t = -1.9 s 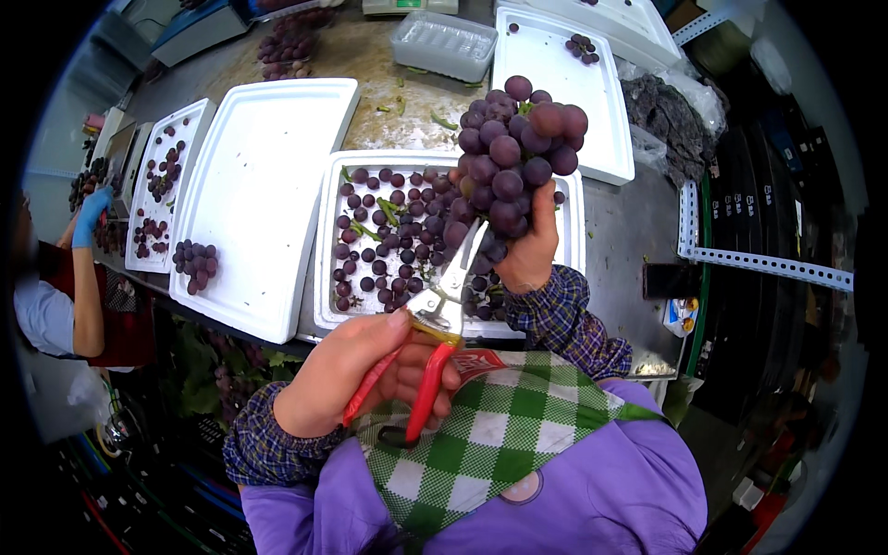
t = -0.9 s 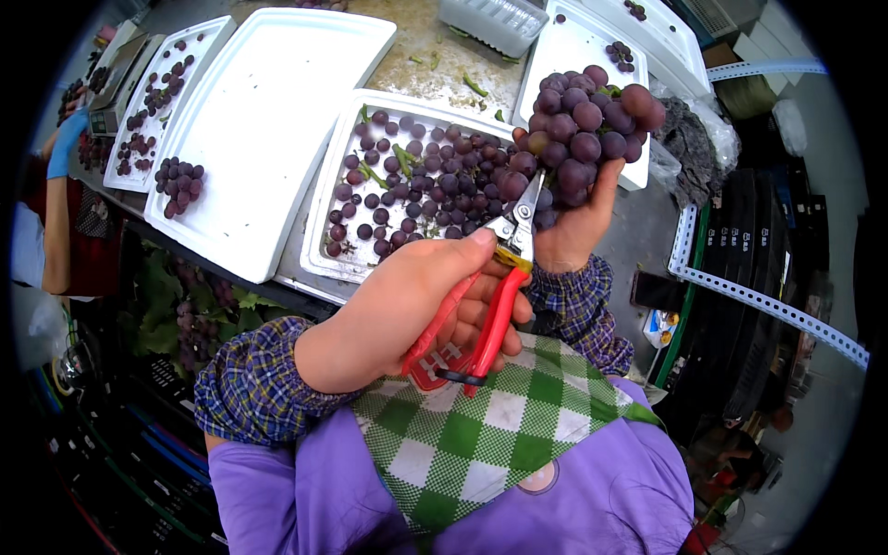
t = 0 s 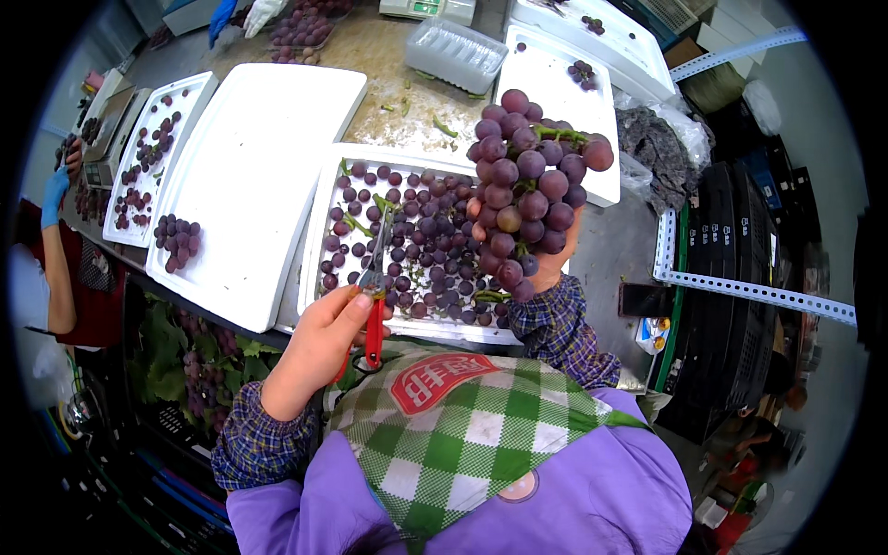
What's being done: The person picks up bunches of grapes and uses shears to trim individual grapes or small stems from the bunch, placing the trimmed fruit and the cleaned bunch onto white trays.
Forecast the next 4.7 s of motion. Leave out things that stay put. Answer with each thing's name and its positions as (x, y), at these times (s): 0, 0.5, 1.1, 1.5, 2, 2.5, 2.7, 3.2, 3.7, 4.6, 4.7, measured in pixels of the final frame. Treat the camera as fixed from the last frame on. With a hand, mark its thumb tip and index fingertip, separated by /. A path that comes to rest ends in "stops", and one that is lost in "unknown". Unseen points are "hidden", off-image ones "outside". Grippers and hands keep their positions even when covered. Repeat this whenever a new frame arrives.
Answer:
large bunch of purple grapes: (529, 187) (462, 193) (473, 204) (485, 229) (474, 244) (463, 267) (473, 281) (485, 290) (476, 301) (504, 281) (505, 280)
red-handled pruning shears: (372, 294) (370, 300) (367, 287) (375, 273) (375, 273) (359, 303) (350, 290) (348, 382) (415, 347) (441, 326) (442, 325)
left hand: (365, 293)/(381, 303) (360, 303)/(373, 313) (374, 307)/(352, 269) (374, 298)/(360, 262) (377, 298)/(371, 266) (359, 334)/(335, 277) (339, 324)/(330, 281) (327, 414)/(338, 384) (398, 379)/(372, 386) (432, 335)/(411, 357) (431, 335)/(410, 357)
right hand: (577, 192)/(505, 165) (503, 170)/(465, 154) (522, 193)/(457, 181) (524, 214)/(466, 201) (514, 241)/(461, 229) (502, 262)/(443, 243) (498, 278)/(446, 245) (520, 293)/(477, 266) (523, 303)/(481, 286) (547, 296)/(529, 257) (551, 291)/(525, 253)

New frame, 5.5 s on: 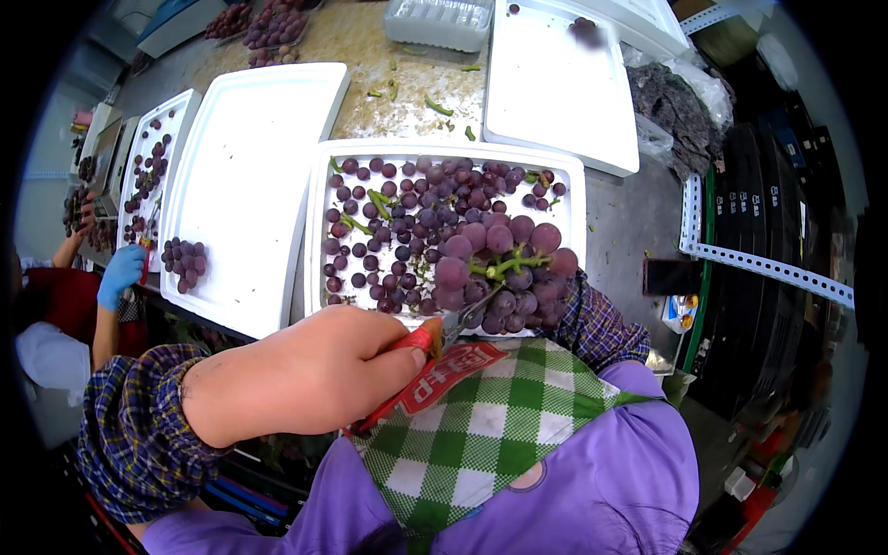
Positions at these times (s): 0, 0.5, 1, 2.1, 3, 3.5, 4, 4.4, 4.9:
large bunch of purple grapes: (502, 273) (506, 280) (497, 299) (474, 319) (460, 334) (462, 325) (464, 320) (461, 313) (452, 270)
red-handled pruning shears: (431, 337) (429, 339) (425, 350) (397, 368) (385, 372) (358, 375) (354, 365) (344, 343) (328, 306)
left hand: (419, 359)/(393, 374) (409, 340)/(412, 368) (410, 349)/(410, 380) (388, 393)/(353, 390) (382, 389)/(359, 399) (354, 402)/(331, 393) (348, 388)/(330, 387) (338, 363)/(321, 363) (319, 331)/(315, 305)
right hand: (546, 254)/(491, 243) (562, 298)/(516, 255) (534, 308)/(500, 272) (494, 291)/(446, 291) (479, 280)/(441, 302) (476, 281)/(439, 308) (470, 279)/(437, 311) (464, 266)/(434, 299) (466, 237)/(432, 258)

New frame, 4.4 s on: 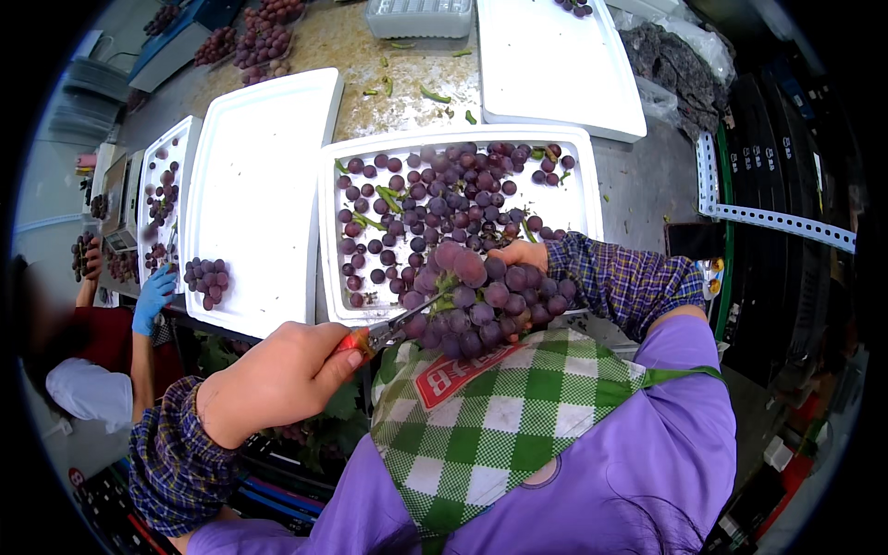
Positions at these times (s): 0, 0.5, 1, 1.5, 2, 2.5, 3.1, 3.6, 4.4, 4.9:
large bunch of purple grapes: (481, 298) (468, 256) (467, 249) (464, 239) (465, 239) (464, 241) (464, 245) (468, 235) (504, 253) (493, 257)
red-handled pruning shears: (364, 340) (345, 305) (372, 298) (327, 308) (364, 305) (373, 284) (380, 290) (364, 306) (358, 350) (373, 355)
left hand: (358, 360)/(343, 361) (338, 330)/(333, 305) (365, 333)/(356, 283) (327, 332)/(317, 299) (364, 330)/(355, 296) (372, 307)/(365, 281) (382, 313)/(369, 300) (367, 329)/(359, 319) (360, 375)/(357, 342) (369, 374)/(371, 342)
right hand: (479, 252)/(452, 288) (479, 222)/(448, 247) (484, 221)/(452, 245) (490, 192)/(442, 218) (496, 190)/(440, 236) (491, 192)/(435, 245) (494, 197)/(440, 252) (488, 202)/(437, 222) (529, 244)/(484, 245) (528, 224)/(473, 236)

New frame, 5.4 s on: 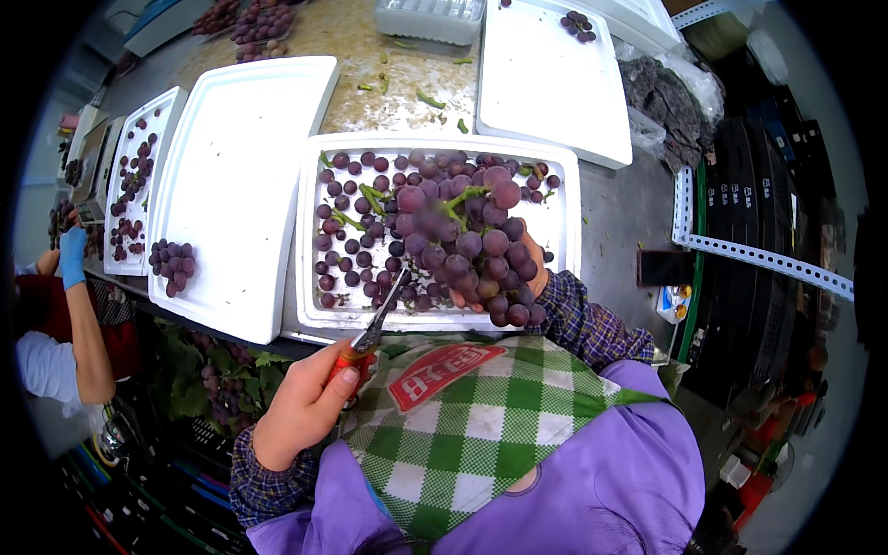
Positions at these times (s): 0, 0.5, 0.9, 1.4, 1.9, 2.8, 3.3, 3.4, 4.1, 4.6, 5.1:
large bunch of purple grapes: (468, 239) (463, 232) (473, 229) (481, 232) (471, 254) (504, 244) (481, 231) (487, 226) (498, 219) (489, 216) (530, 216)
red-handled pruning shears: (359, 352) (387, 353) (408, 338) (392, 342) (424, 315) (415, 312) (410, 311) (409, 310) (354, 342) (360, 316) (369, 335)
left hand: (357, 368)/(365, 350) (372, 369)/(388, 363) (391, 355)/(413, 346) (383, 378)/(378, 333) (395, 359)/(378, 354) (418, 303)/(410, 295) (390, 339)/(373, 335) (383, 346)/(355, 345) (347, 362)/(341, 354) (360, 325)/(355, 333) (369, 348)/(364, 339)
right hand: (508, 208)/(452, 224) (516, 204)/(449, 218) (537, 216)/(467, 219) (541, 212)/(477, 219) (513, 230)/(460, 240) (523, 214)/(462, 238) (529, 201)/(464, 217) (536, 199)/(471, 216) (534, 199)/(466, 212) (524, 186)/(456, 190) (550, 190)/(482, 186)

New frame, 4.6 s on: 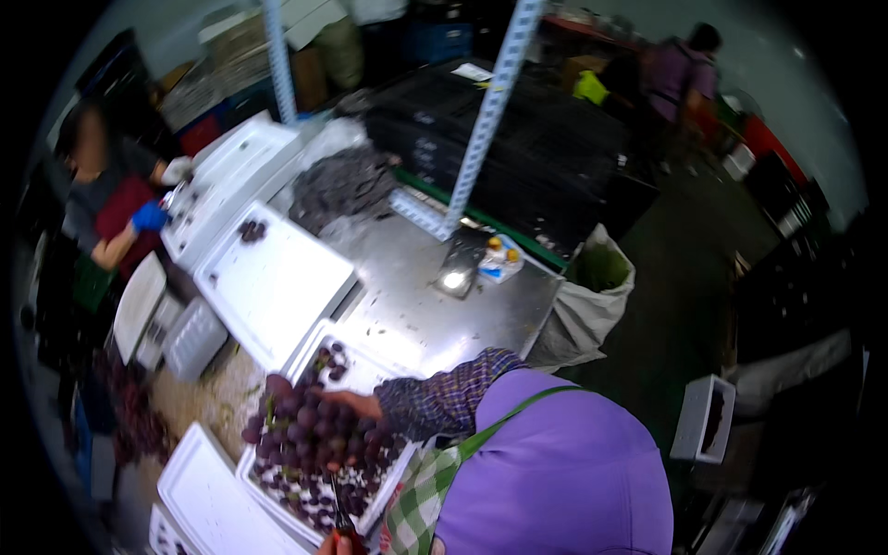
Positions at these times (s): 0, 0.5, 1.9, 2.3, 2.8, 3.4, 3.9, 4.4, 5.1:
large bunch of purple grapes: (316, 426) (328, 400) (312, 425) (309, 427) (328, 406) (337, 411) (347, 415) (323, 423) (296, 470)
red-handled pruning shears: (344, 530) (367, 531) (316, 497) (317, 500) (329, 517) (316, 540) (329, 534) (345, 504) (314, 548)
left hand: (344, 535)/(358, 538) (371, 538)/(371, 535) (337, 519)/(327, 531) (340, 518)/(332, 533) (346, 542)/(336, 550) (326, 550)/(321, 547) (339, 543)/(329, 538) (362, 513)/(334, 510) (270, 494)/(269, 460)
right hand: (308, 392)/(289, 437) (317, 377)/(295, 420) (329, 404)/(292, 423) (321, 411)/(284, 416) (321, 377)/(302, 398) unknown

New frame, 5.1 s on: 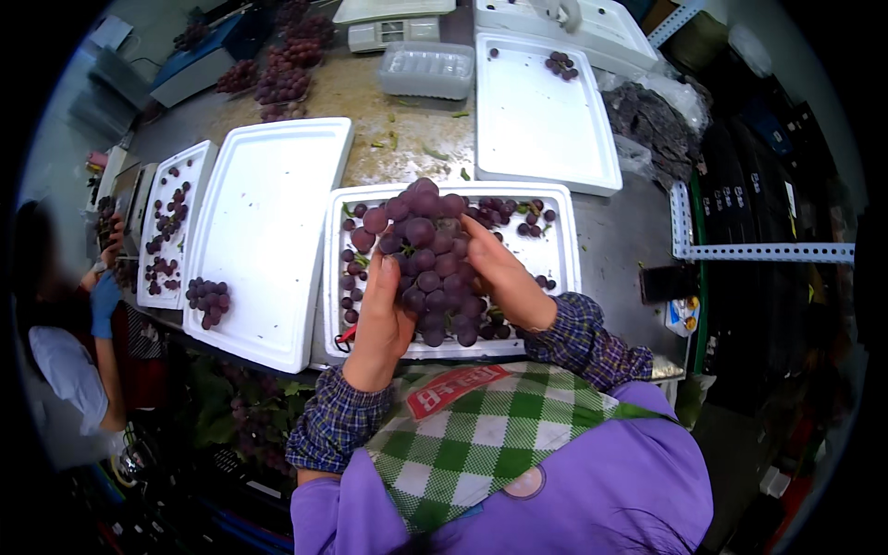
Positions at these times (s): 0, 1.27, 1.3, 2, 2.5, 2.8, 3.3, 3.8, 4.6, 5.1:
large bunch of purple grapes: (426, 259) (448, 256) (446, 253) (461, 249) (468, 255) (469, 250) (467, 252) (468, 253) (467, 272) (464, 289)
red-handled pruning shears: (347, 337) (347, 337) (347, 337) (382, 326) (435, 337) (457, 324) (465, 319) (466, 321) (407, 342) (417, 355)
left hand: (383, 253)/(408, 223) (447, 277)/(410, 235) (446, 276)/(407, 233) (380, 350)/(363, 317) (402, 343)/(451, 354) (426, 329)/(476, 342) (431, 324)/(486, 334) (431, 324)/(485, 334) (399, 358)/(400, 367) (405, 357)/(415, 386)
right hand: (466, 243)/(449, 217) (494, 224)/(451, 230) (495, 222)/(455, 229) (506, 208)/(453, 221) (519, 224)/(474, 234) (519, 230)/(464, 247) (518, 230)/(462, 231) (520, 234)/(466, 231) (505, 230)/(462, 236) (491, 248)/(453, 263)

